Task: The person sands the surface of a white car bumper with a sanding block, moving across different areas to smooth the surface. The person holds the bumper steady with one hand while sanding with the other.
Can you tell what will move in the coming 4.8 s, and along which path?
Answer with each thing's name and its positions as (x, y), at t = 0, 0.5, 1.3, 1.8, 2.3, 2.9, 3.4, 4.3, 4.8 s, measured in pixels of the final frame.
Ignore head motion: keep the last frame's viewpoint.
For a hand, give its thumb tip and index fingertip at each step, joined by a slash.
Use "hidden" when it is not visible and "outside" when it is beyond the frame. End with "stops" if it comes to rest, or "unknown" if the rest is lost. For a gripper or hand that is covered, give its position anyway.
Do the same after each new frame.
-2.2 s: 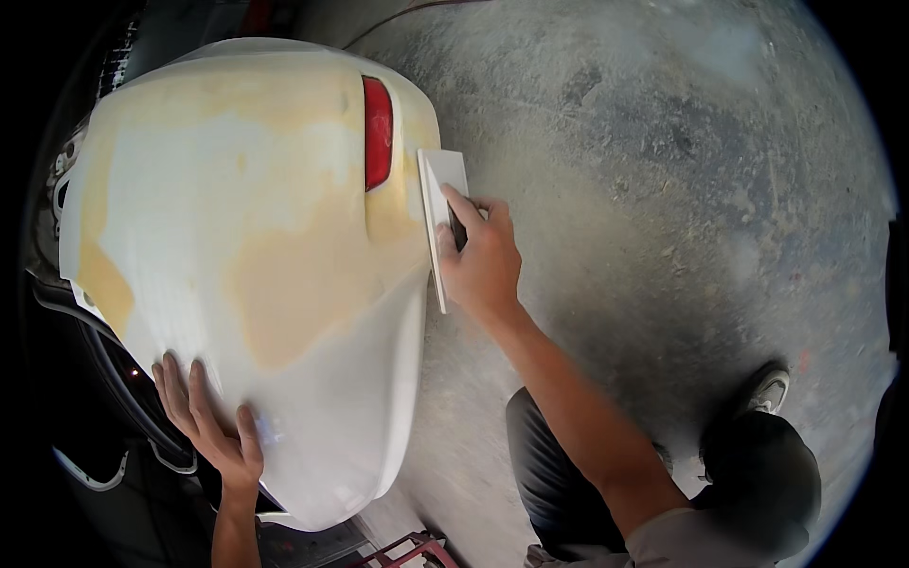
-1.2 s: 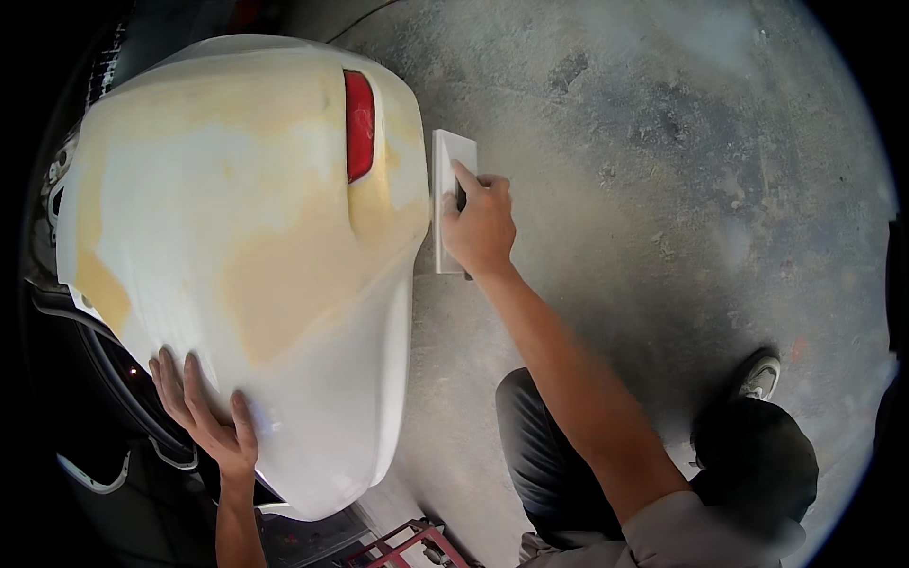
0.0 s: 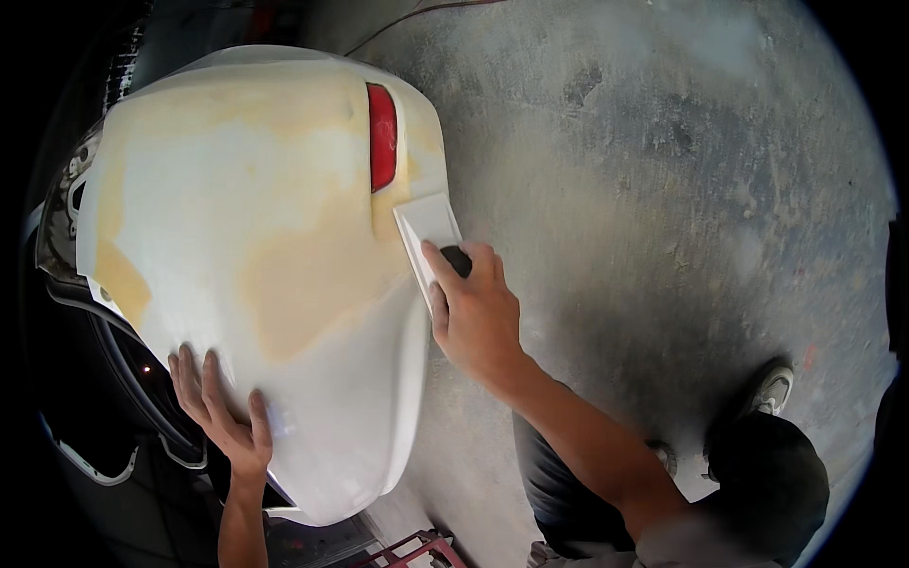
white sanding block with black handle: (443, 264) (452, 239) (452, 226) (452, 159) (460, 155) (446, 236) (410, 280) stops
right hand: (441, 292)/(430, 248) (448, 252)/(440, 216) (464, 256)/(439, 216) (459, 195)/(440, 154) (468, 186)/(450, 152) (454, 270)/(435, 234) (412, 266)/(407, 231) (417, 254)/(416, 221) (420, 260)/(419, 226)

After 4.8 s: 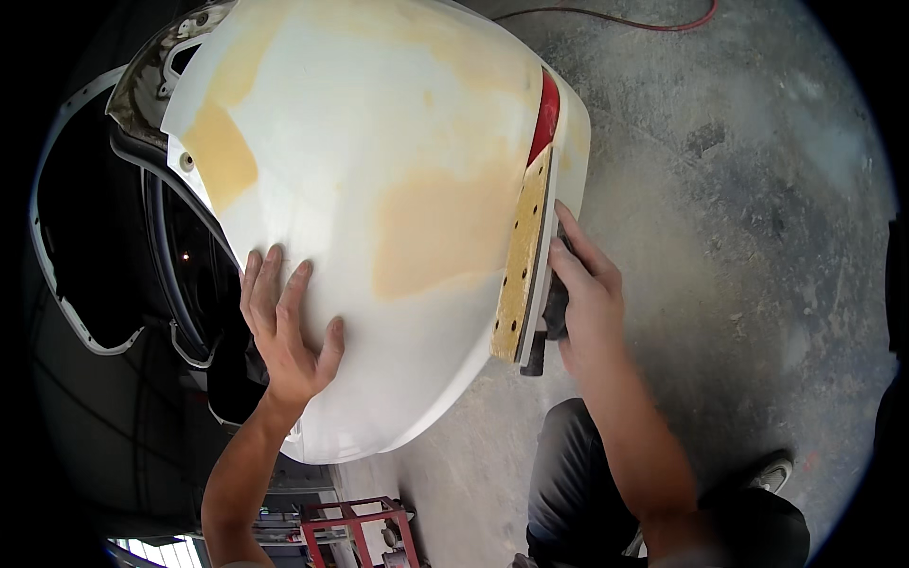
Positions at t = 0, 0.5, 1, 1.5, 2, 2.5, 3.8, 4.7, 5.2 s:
white sanding block with black handle: (534, 260) (521, 262) (523, 276) (519, 258) (511, 248) (550, 304) (502, 272) (507, 305) (570, 274)
left hand: (331, 321)/(305, 267) (326, 316)/(296, 263) (315, 324)/(282, 268) (317, 322)/(284, 267) stops
right hand: (552, 248)/(552, 216) (533, 247)/(536, 211) (542, 260)/(533, 226) (530, 245)/(528, 210) (522, 231)/(526, 197) (553, 311)/(557, 269) (511, 266)/(515, 230) (516, 287)/(522, 249) (577, 274)/(580, 234)

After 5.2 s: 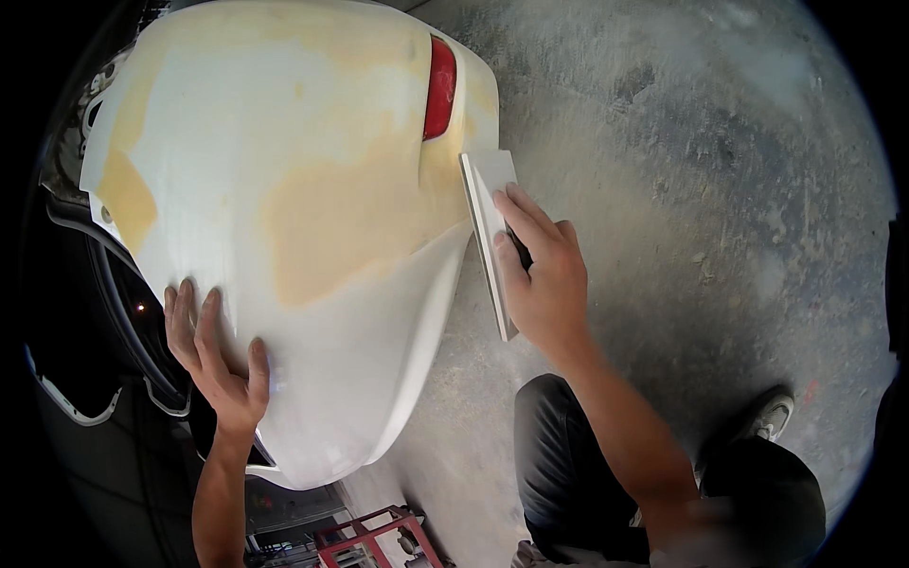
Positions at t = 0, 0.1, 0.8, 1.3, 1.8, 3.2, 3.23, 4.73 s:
white sanding block with black handle: (498, 241) (476, 250) (477, 231) (477, 227) (484, 255) (496, 237) (495, 240) (522, 189)
right hand: (506, 240)/(501, 195) (478, 262)/(468, 220) (485, 262)/(465, 207) (481, 257)/(466, 208) (487, 277)/(473, 232) (496, 264)/(480, 219) (498, 259)/(481, 214) (520, 216)/(497, 175)

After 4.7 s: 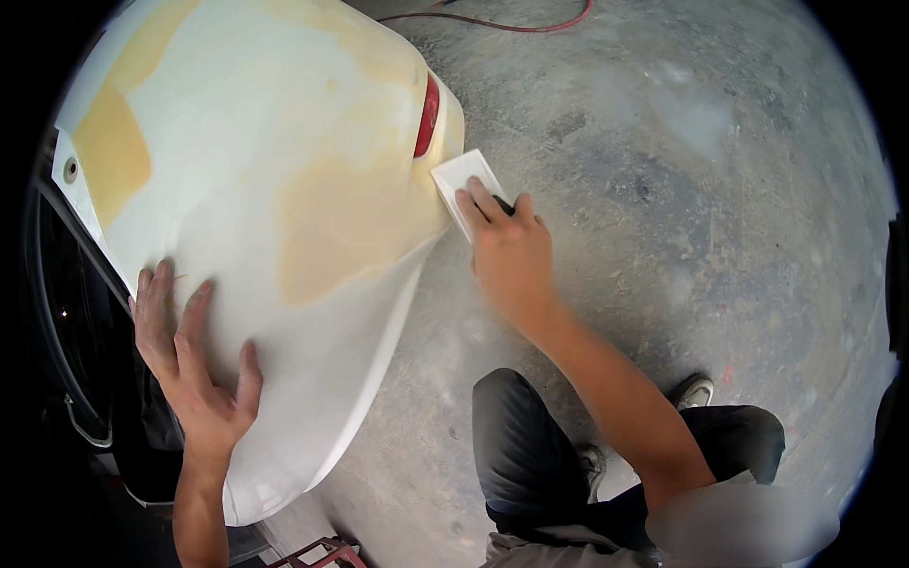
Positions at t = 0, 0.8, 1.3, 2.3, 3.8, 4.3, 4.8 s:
white sanding block with black handle: (483, 210) (470, 217) (479, 205) (538, 277) (474, 265) (484, 256) (454, 263)
left hand: (228, 346)/(200, 285) (235, 342)/(213, 279) (240, 339)/(215, 280) (431, 260)/(424, 196) (226, 395)/(242, 354) stops
right hand: (478, 233)/(464, 196) (455, 236)/(456, 186) (468, 226)/(461, 180) (542, 264)/(541, 240) (483, 268)/(487, 226) (502, 277)/(490, 224) (446, 249)/(476, 217)

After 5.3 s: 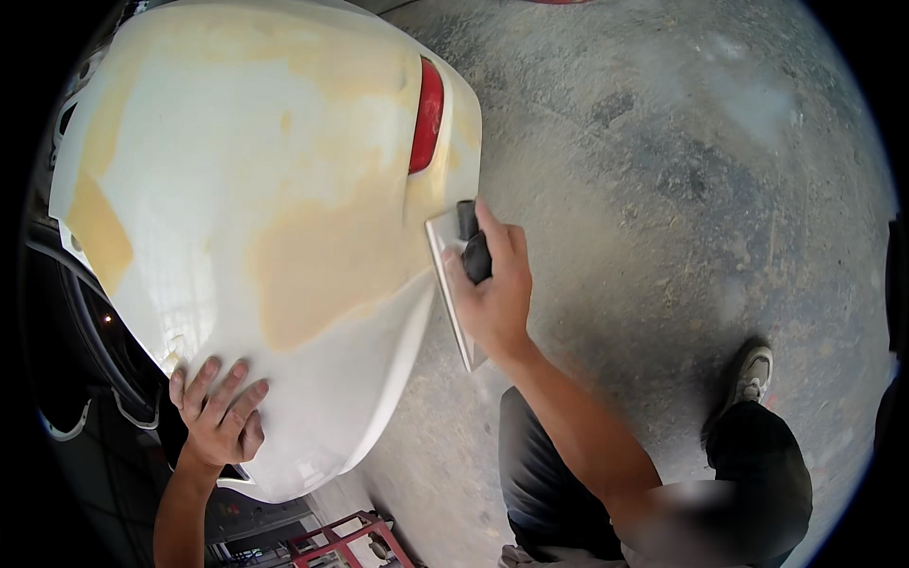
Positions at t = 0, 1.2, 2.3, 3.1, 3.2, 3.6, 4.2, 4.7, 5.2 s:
white sanding block with black handle: (464, 284) (461, 273) (454, 276) (455, 267) (452, 267) (465, 269) (462, 259) (465, 277) (464, 292)
left hand: (247, 412)/(260, 383) (243, 420)/(258, 392) (252, 411)/(258, 382) (254, 410)/(265, 383) (253, 406)/(266, 380) (266, 405)/(275, 381) stops
right hand: (457, 244)/(487, 194) (445, 277)/(447, 220) (439, 248)/(458, 195) (437, 235)/(452, 199) (440, 237)/(454, 202) (449, 230)/(456, 198) (451, 229)/(459, 199) (449, 251)/(462, 219) (453, 246)/(463, 216)

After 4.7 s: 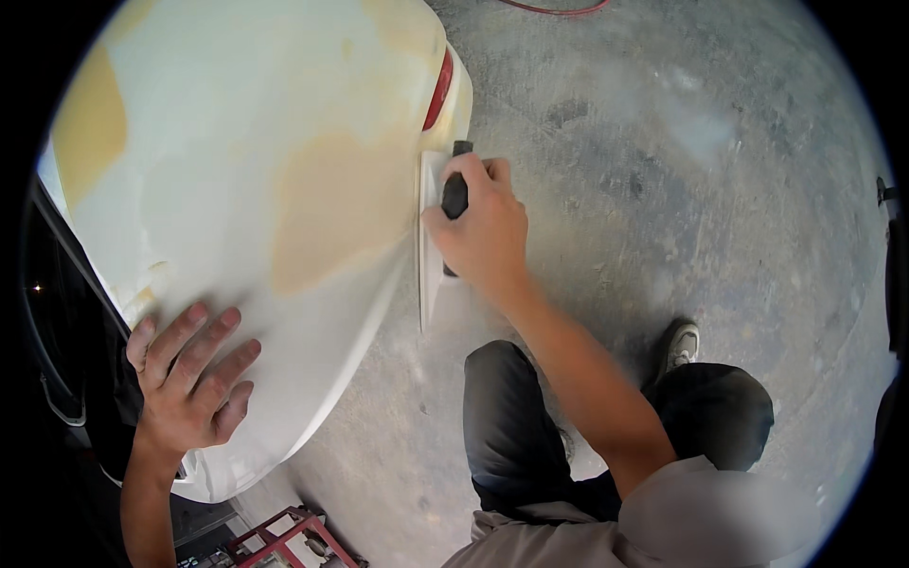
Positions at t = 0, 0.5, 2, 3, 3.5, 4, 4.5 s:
white sanding block with black handle: (447, 239) (444, 253) (500, 204) (500, 153) (485, 166) (497, 157) (483, 205)
left hand: (233, 379)/(243, 354) (230, 375)/(242, 349) (220, 384)/(232, 356) (212, 402)/(222, 369) (213, 403)/(222, 374) (211, 392)/(223, 364) (220, 369)/(244, 353)
right hand: (434, 212)/(452, 184) (438, 208)/(452, 181) (490, 186)/(491, 144) (464, 132)/(458, 97) (463, 143)/(469, 108) (488, 134)/(492, 108) (467, 167)/(485, 112)

